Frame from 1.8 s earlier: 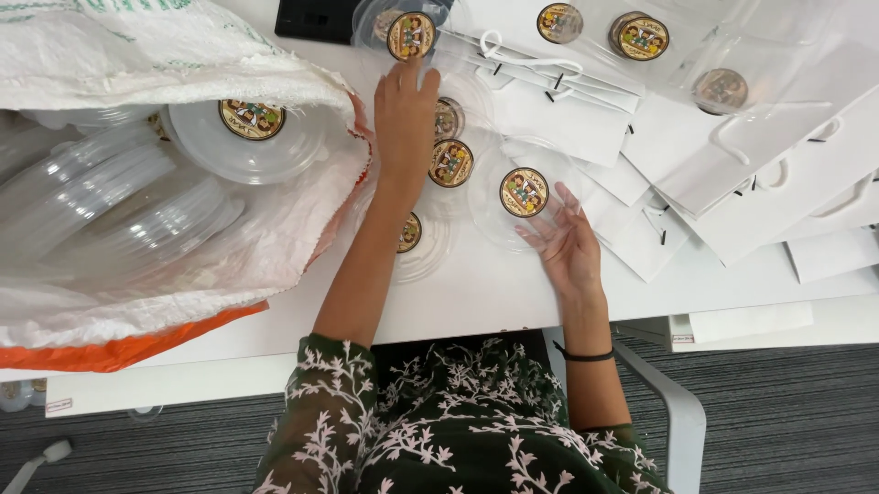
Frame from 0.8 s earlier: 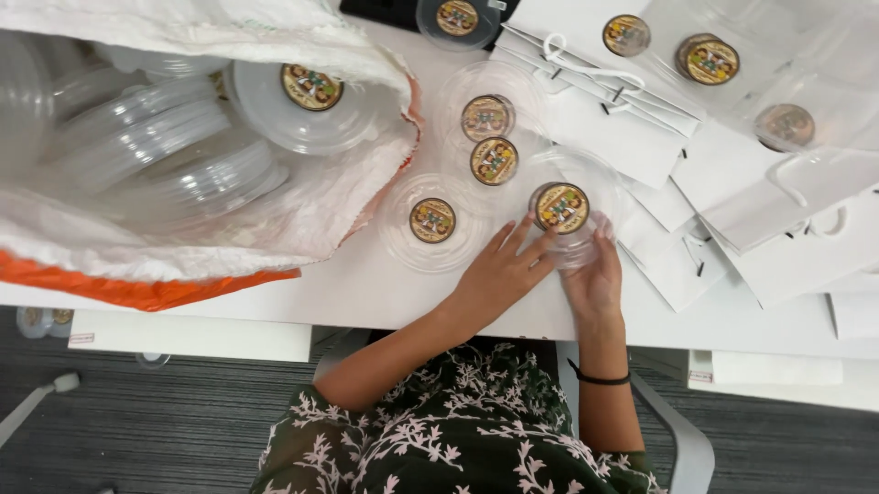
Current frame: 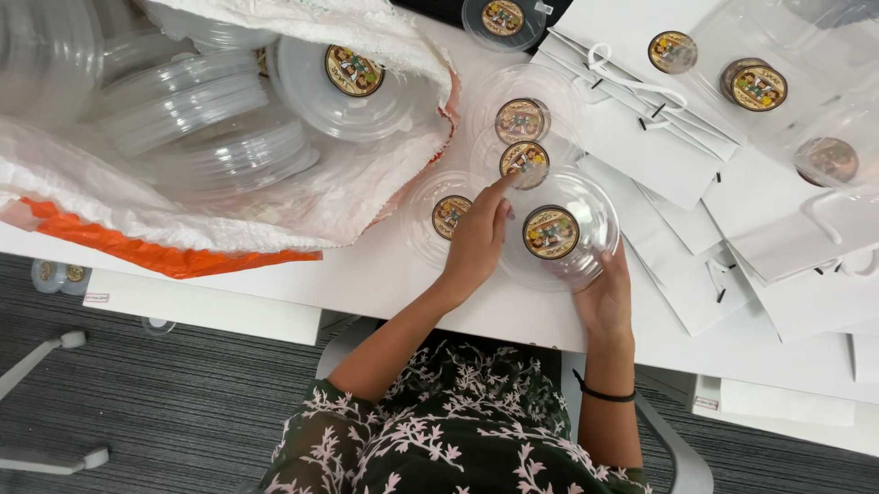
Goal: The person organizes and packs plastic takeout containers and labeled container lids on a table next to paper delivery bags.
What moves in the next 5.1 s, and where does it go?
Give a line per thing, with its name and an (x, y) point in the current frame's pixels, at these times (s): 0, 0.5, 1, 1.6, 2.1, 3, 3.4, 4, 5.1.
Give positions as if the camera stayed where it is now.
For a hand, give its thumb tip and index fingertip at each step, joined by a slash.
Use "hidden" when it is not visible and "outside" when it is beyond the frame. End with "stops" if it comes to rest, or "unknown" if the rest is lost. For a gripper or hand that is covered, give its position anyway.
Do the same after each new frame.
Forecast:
stack of clear labeled lids: (551, 232) (561, 243) (605, 226) (601, 219) (568, 217) (555, 217) (561, 219) (592, 216) (567, 218)
clear round lid with label: (551, 232) (561, 243) (605, 226) (601, 219) (568, 217) hidden hidden hidden hidden
clear round lid with label: (523, 165) (523, 165) (528, 164) (534, 148) (546, 203) (555, 215) (561, 219) (592, 216) hidden
clear round lid with label: (519, 122) (519, 122) (519, 122) (519, 122) (519, 122) (519, 122) (519, 122) (523, 121) (584, 217)
left hand: (508, 208)/(513, 175) (537, 199)/(546, 174) (532, 181)/(506, 98) (526, 140)/(509, 120) (530, 212)/(497, 159) (536, 214)/(504, 174) (543, 219)/(510, 161) (507, 174)/(518, 150) (530, 265)/(536, 257)
right hand: (602, 252)/(598, 211) (596, 249)/(604, 222) (633, 243)/(646, 218) (630, 238)/(646, 216) (598, 239)/(610, 214) (632, 246)/(606, 213) (593, 242)/(610, 214) (607, 240)/(629, 217) (600, 232)/(610, 212)

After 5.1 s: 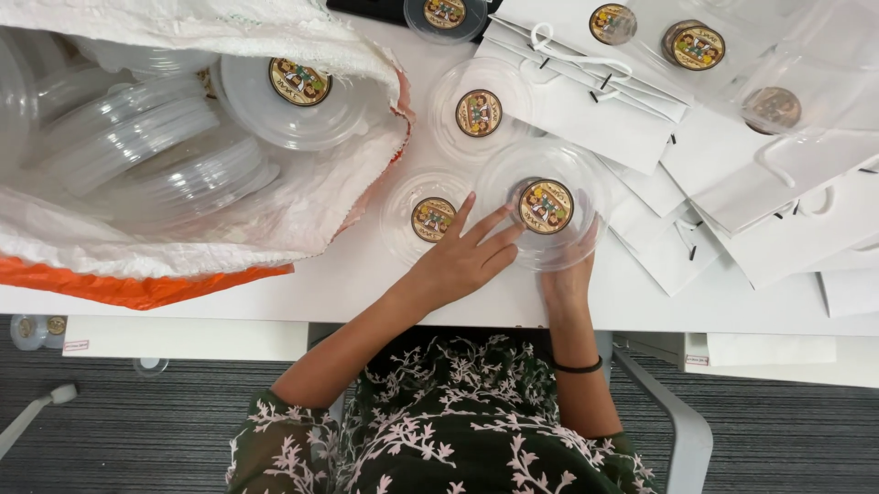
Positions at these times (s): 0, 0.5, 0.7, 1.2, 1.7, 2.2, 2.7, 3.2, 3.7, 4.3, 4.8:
stack of clear labeled lids: (536, 206) (537, 211) (527, 213) (544, 206) (587, 197) (575, 195) (543, 200) (514, 212) (437, 200) (219, 175) (3, 258)
clear round lid with label: (545, 206) (537, 209) (521, 218) (542, 206) (587, 197) (576, 195) hidden hidden hidden hidden hidden
clear round lid with label: (478, 113) (478, 113) (478, 113) (478, 113) (478, 114) (503, 111) (541, 199) (507, 216) (424, 208) (200, 198) (6, 292)
white and orange woven sack: (192, 151) (192, 151) (192, 151) (192, 151) (192, 151) (192, 151) (192, 151) (192, 151) (192, 151) (167, 182) (191, 177)
left hand: (501, 259)/(506, 251) (498, 268)/(516, 250) (495, 254)/(478, 255) (501, 266)/(506, 248) (515, 156)/(512, 135) (496, 180)/(500, 172) (513, 262)/(504, 258) (493, 274)/(511, 266) (269, 246)/(221, 226) (72, 311)/outside (55, 334)/outside
right hand: (569, 217)/(578, 195) (567, 226)/(573, 198) (567, 227)/(578, 199) (566, 225)/(594, 198) (603, 222)/(635, 211) (595, 218)/(626, 203) (589, 219)/(600, 196) (541, 239)/(557, 200) (468, 217)/(483, 150) (268, 200)/(278, 97) (91, 275)/outside

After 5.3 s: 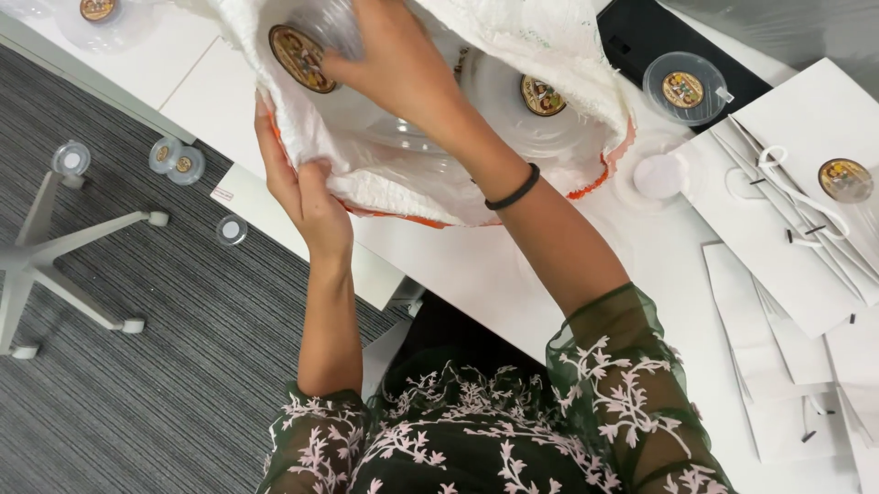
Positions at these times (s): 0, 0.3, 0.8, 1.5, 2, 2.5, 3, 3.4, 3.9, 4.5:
clear round lid with label: (577, 250) (577, 250) (577, 250) (577, 250) (577, 250) (577, 250) (582, 253) (614, 269) (608, 304) (620, 289)
white and orange woven sack: (433, 99) (432, 97) (440, 93) (427, 99) (426, 99) (382, 87) stops
left hand: (319, 164)/(259, 94) (320, 168)/(282, 87) (358, 139)/(307, 76) (328, 96)/(293, 34) (396, 78)/(325, 34) (605, 236)/(639, 205) (590, 315)/(598, 292) (599, 321)/(599, 312) (590, 346)/(587, 328) (640, 337)/(656, 324)
right hand: (327, 57)/outside (276, 52)/outside (296, 20)/outside (286, 43)/(292, 8) (427, 150)/(410, 60) (661, 235)/(672, 214) (684, 216)/(718, 209) (701, 262)/(684, 250) (755, 354)/(771, 345) (816, 442)/outside

